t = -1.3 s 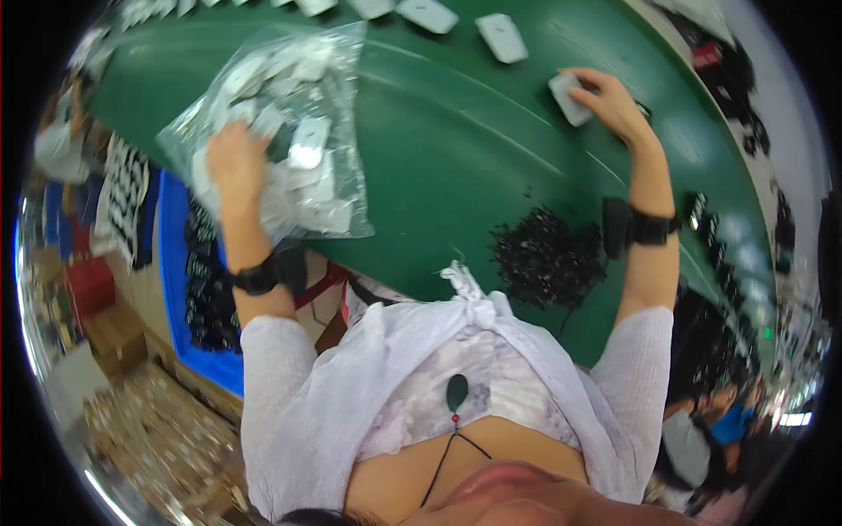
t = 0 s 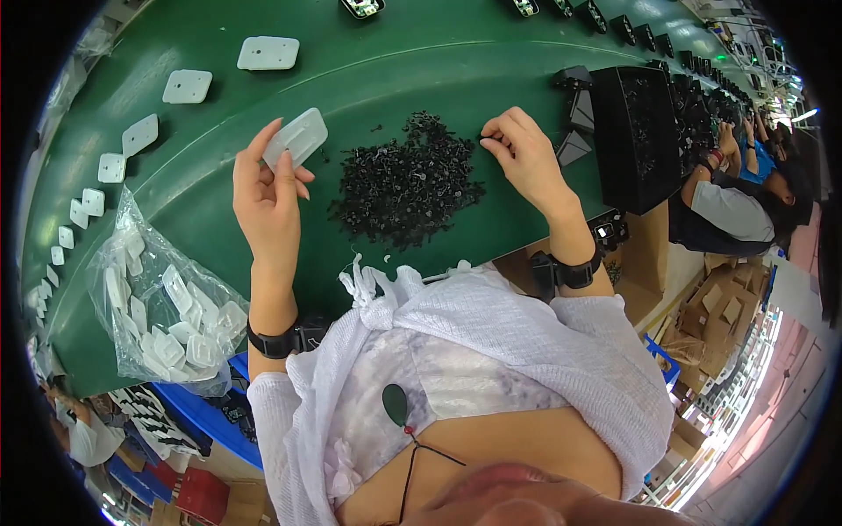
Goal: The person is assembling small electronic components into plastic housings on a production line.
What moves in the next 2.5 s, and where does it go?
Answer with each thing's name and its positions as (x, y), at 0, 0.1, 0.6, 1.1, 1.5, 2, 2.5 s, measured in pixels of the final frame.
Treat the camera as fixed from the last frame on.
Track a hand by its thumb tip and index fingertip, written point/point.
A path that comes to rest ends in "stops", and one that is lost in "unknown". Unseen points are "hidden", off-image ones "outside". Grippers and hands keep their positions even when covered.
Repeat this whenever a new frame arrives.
white plastic housing: (296, 139) (299, 144) (320, 153) (314, 161) (317, 161) (322, 147) (314, 151)
small black component: (480, 137) (479, 136) (413, 134) (320, 169) (311, 164) (320, 156) (313, 163)
left hand: (285, 155)/(280, 125) (287, 159)/(281, 129) (305, 167)/(314, 152) (311, 175)/(313, 160) (313, 171)/(303, 147) (313, 170)/(311, 163) (311, 171)/(301, 171)
right hand: (488, 142)/(490, 131) (486, 140)/(486, 131) (426, 134)/(415, 120) (326, 170)/(316, 139) (333, 164)/(329, 157) (334, 160)/(342, 155) (319, 160)/(325, 155)

